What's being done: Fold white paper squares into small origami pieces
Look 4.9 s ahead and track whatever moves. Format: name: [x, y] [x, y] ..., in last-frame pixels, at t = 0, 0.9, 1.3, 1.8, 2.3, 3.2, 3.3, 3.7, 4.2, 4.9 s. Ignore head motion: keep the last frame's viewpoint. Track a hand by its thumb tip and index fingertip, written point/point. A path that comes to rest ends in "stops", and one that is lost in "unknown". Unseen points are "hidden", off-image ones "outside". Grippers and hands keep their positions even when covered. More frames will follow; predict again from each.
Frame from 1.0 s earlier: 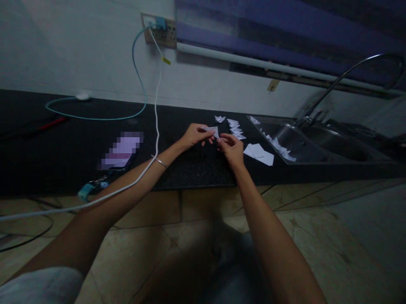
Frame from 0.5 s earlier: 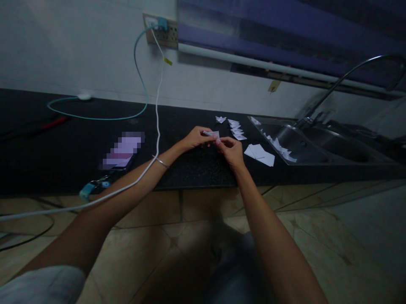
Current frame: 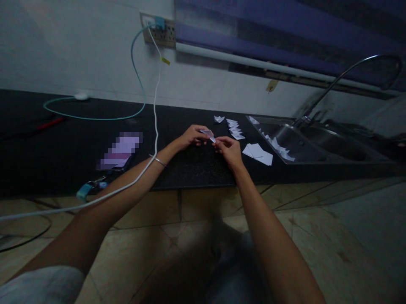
folded white origami paper: [210, 136] [211, 135] [213, 134] [214, 130] [215, 132] [218, 135] [215, 136] [209, 140] [208, 150] [208, 152]
left hand: [210, 138]/[212, 136] [207, 142]/[213, 136] [215, 144]/[212, 145] [218, 139]/[210, 142] [217, 140]/[212, 142] [217, 133]/[212, 138] [218, 134]/[213, 139] [213, 135]/[206, 141] [215, 148]/[209, 152] [212, 149]/[207, 153]
right hand: [216, 142]/[215, 140] [215, 142]/[215, 144] [213, 144]/[213, 146] [215, 142]/[215, 143] [214, 141]/[213, 144] [216, 144]/[217, 149] [214, 145]/[214, 148] stops

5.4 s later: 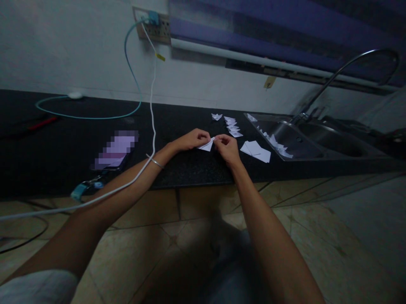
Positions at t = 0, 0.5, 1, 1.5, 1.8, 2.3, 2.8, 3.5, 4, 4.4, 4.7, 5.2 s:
folded white origami paper: [207, 145] [210, 142] [210, 143] [215, 140] [217, 139] [218, 137] [215, 137] [212, 135] [212, 137] [216, 138] stops
left hand: [210, 142]/[207, 145] [211, 138]/[209, 142] [212, 139]/[209, 143] [211, 131]/[208, 139] [214, 132]/[201, 143] [213, 133]/[206, 143] [212, 131]/[204, 141] [210, 137]/[198, 142] [209, 128]/[201, 141] [209, 140]/[206, 140] [209, 142]/[208, 142] [209, 136]/[209, 139]
right hand: [214, 140]/[214, 140] [214, 136]/[215, 138] [215, 136]/[214, 137] [219, 133]/[221, 139] [222, 132]/[224, 136] [222, 133]/[223, 136] [220, 132]/[223, 135] [219, 132]/[220, 133] [219, 131]/[220, 133] [220, 134]/[222, 137] stops

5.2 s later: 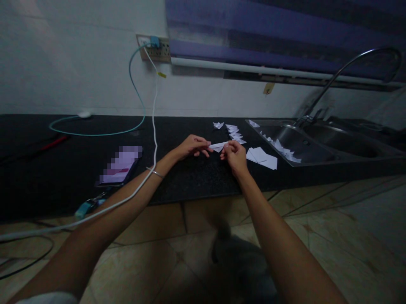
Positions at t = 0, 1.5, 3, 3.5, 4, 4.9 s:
left hand: [212, 146]/[212, 148] [212, 150]/[217, 147] [219, 156]/[223, 150] [220, 151]/[220, 140] [222, 156]/[223, 146] [221, 157]/[221, 145]
right hand: [223, 144]/[226, 146] [216, 144]/[219, 151] [227, 146]/[226, 147] [225, 144]/[224, 148] [222, 145]/[220, 151] [218, 146]/[217, 149]

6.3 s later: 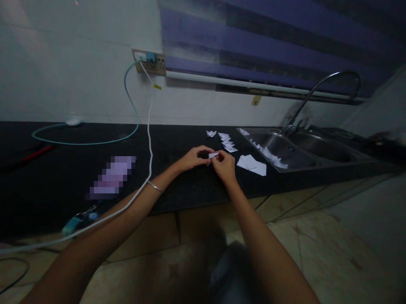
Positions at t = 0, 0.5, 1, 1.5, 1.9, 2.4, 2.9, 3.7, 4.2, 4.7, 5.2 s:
folded white origami paper: [213, 155] [209, 156] [206, 160] [207, 159] [211, 158] [211, 157] [209, 159] [207, 156] [204, 155] [209, 151] [209, 154]
left hand: [212, 160]/[214, 152] [212, 156]/[212, 161] [213, 162]/[211, 166] [210, 153]/[212, 159] [213, 151]/[210, 163] [213, 150]/[207, 166] [214, 156]/[211, 164] [214, 161]/[202, 169] [209, 160]/[205, 162] [207, 155]/[206, 149] [208, 153]/[206, 153]

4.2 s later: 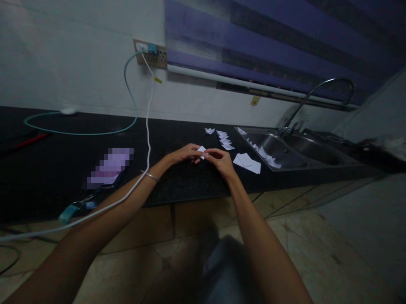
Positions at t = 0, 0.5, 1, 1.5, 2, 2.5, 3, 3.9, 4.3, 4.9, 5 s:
left hand: [206, 156]/[202, 158] [204, 151]/[204, 146] [206, 149]/[204, 149] [205, 149]/[205, 148] [206, 152]/[206, 150] [206, 149]/[207, 145] [206, 149]/[204, 149] [205, 151]/[205, 147] [205, 150]/[203, 149] stops
right hand: [204, 156]/[205, 153] [209, 153]/[209, 148] [210, 149]/[209, 150] [211, 149]/[212, 149] [210, 149]/[211, 149] stops

